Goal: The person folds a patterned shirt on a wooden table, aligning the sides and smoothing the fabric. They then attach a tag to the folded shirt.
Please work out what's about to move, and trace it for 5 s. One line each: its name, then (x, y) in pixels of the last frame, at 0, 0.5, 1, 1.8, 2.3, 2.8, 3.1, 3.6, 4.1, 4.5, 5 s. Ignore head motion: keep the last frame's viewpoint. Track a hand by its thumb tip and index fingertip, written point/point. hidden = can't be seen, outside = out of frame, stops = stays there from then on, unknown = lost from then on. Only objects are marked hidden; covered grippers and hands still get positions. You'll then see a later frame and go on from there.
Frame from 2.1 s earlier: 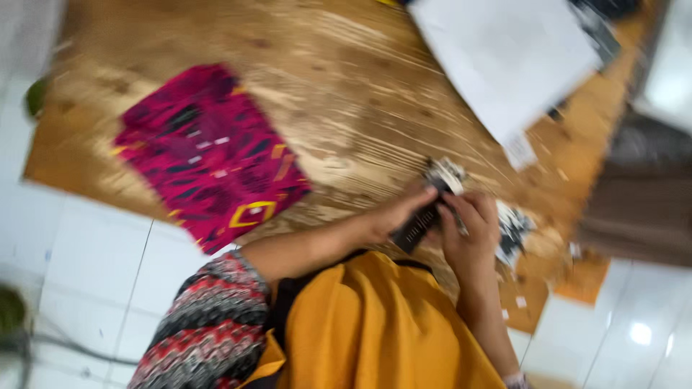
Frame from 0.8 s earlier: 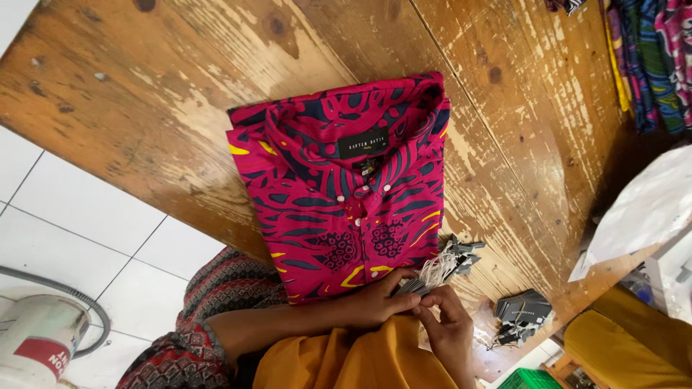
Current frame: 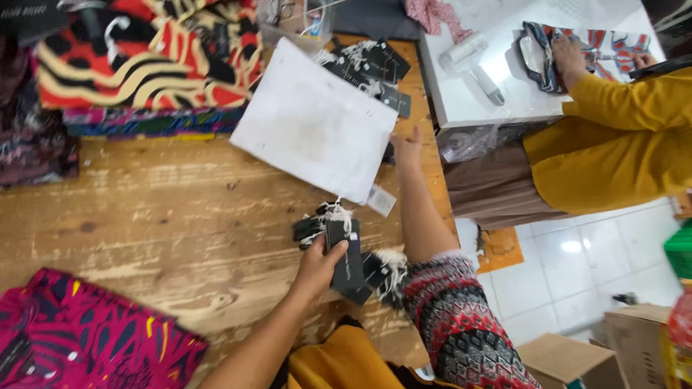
white folding board: (316, 121) (333, 109) (200, 68) (217, 51) stops
bundle of black tags with white strings: (342, 249) (371, 228) stops
bundle of black tags with white strings: hidden hidden (462, 102) (462, 102) (462, 102) (445, 140) (460, 161) (471, 207) (448, 256) (398, 257) (401, 240)
left hand: (345, 243)/(341, 230) (312, 157)/(309, 160) (170, 100)/(172, 95) (378, 79)/(375, 72) (401, 150)/(397, 122) (394, 175)/(386, 171) (404, 170)/(392, 161) (393, 216)/(388, 222) (407, 239)/(412, 205) (375, 223)/(395, 222) (378, 224)/(386, 238)
right hand: (392, 134)/(413, 123) (409, 133)/(407, 130) (433, 113)/(435, 106) (428, 85)/(428, 79) (432, 124)/(437, 110) (409, 170)/(407, 161) (424, 177)/(427, 163) (441, 217)/(459, 205) (455, 277)/(459, 268) (431, 248)/(437, 231) (417, 278)/(418, 266)

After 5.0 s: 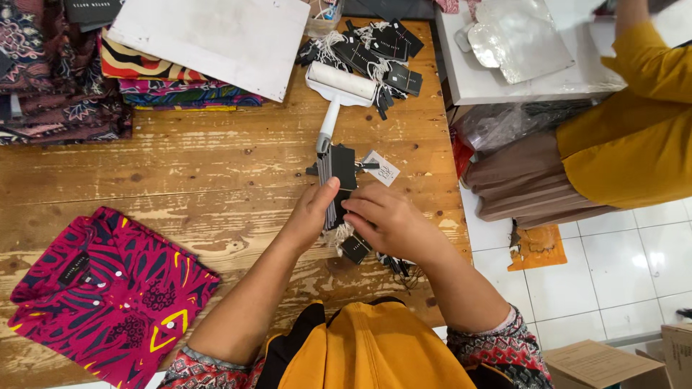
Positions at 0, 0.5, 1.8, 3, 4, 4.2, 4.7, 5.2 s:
bundle of black tags with white strings: (337, 186) (339, 163) (369, 162) stops
single black hang tag with white string: hidden hidden (295, 171) (146, 388) hidden hidden hidden (161, 356)
left hand: (332, 180)/(347, 197) (335, 165)/(348, 169) (285, 167)/(285, 165) outside (157, 304)/(166, 302) (184, 279)/(188, 278) (179, 277)/(183, 277) (178, 278)/(182, 278)
right hand: (349, 219)/(346, 206) (357, 183)/(353, 171) (354, 192)/(349, 190) (159, 364)/(151, 350) (192, 281)/(189, 277) (193, 279)/(190, 273) (197, 275)/(192, 268) (217, 266)/(222, 261)

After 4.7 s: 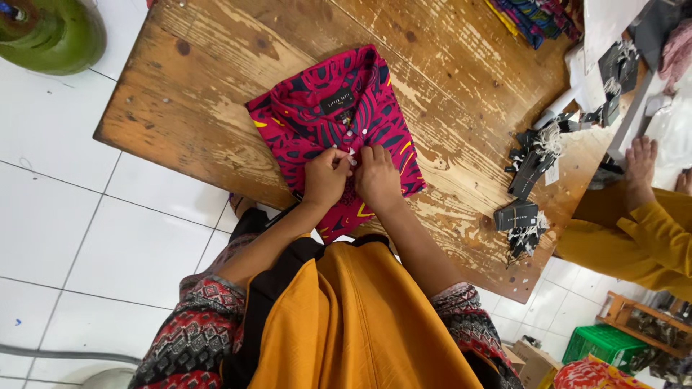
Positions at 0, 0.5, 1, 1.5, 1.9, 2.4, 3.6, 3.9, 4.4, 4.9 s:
left hand: (349, 155)/(350, 157) (354, 157)/(352, 158) (360, 164)/(361, 163) (362, 164)/(358, 163) (360, 163)/(356, 166) (342, 168)/(346, 153) (360, 167)/(353, 164) (363, 172)/(355, 162) (367, 172)/(354, 159) (358, 168)/(345, 162)
right hand: (361, 164)/(364, 154) (374, 166)/(375, 162) (368, 170)/(370, 166) (369, 170)/(370, 171) (368, 166)/(368, 167) (363, 168)/(364, 167) (372, 172)/(370, 166) stops

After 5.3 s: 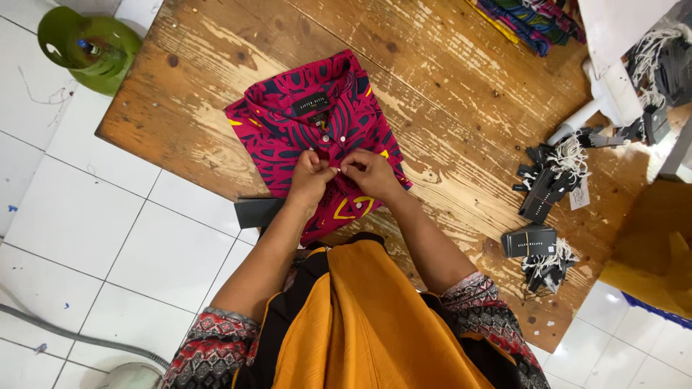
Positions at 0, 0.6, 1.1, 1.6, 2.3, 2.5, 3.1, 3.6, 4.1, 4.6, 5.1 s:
single black hang tag with white string: (261, 212) (255, 216) (249, 218) (251, 206) (265, 224) (258, 226) (308, 188) (351, 210) (340, 214) (341, 216) (332, 219)
left hand: (336, 170)/(319, 162) (335, 169)/(323, 157) (333, 168)/(325, 154) (334, 162)/(325, 150) (327, 164)/(322, 153) (328, 188)/(312, 177) (328, 183)/(317, 174) (362, 210)/(354, 190) (348, 166)/(350, 168) (344, 173)/(341, 169) (328, 165)/(325, 161)
right hand: (344, 169)/(345, 167) (344, 173)/(342, 167) (345, 174)/(343, 168) (348, 160)/(349, 161) (347, 158)/(348, 159) (354, 153)/(352, 149) (400, 128)/(400, 123) (356, 165)/(366, 157) (354, 170)/(354, 170) (352, 171)/(353, 171) (344, 173)/(346, 168)

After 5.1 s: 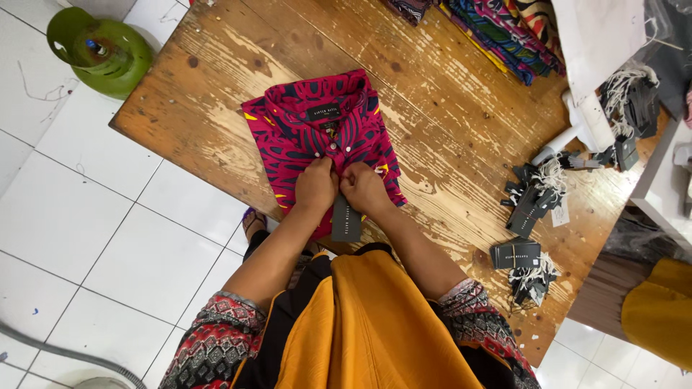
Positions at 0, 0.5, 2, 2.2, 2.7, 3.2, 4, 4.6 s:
folded magenta patterned shirt: (323, 151) (323, 151) (323, 151) (323, 151) (323, 151) (323, 151) (323, 151) (327, 170)
left hand: (332, 171)/(330, 167) (337, 172)/(335, 171) (334, 168)/(330, 170) (330, 171)/(327, 166) (330, 172)/(326, 171) (332, 171)/(327, 171) (322, 171)/(318, 157) (274, 129)/(257, 80)
right hand: (347, 180)/(349, 175) (344, 172)/(348, 170) (341, 178)/(344, 175) (342, 181)/(345, 177) (342, 180)/(343, 177) (344, 177)/(344, 175) (354, 178)/(361, 158) (372, 167)/(393, 140)

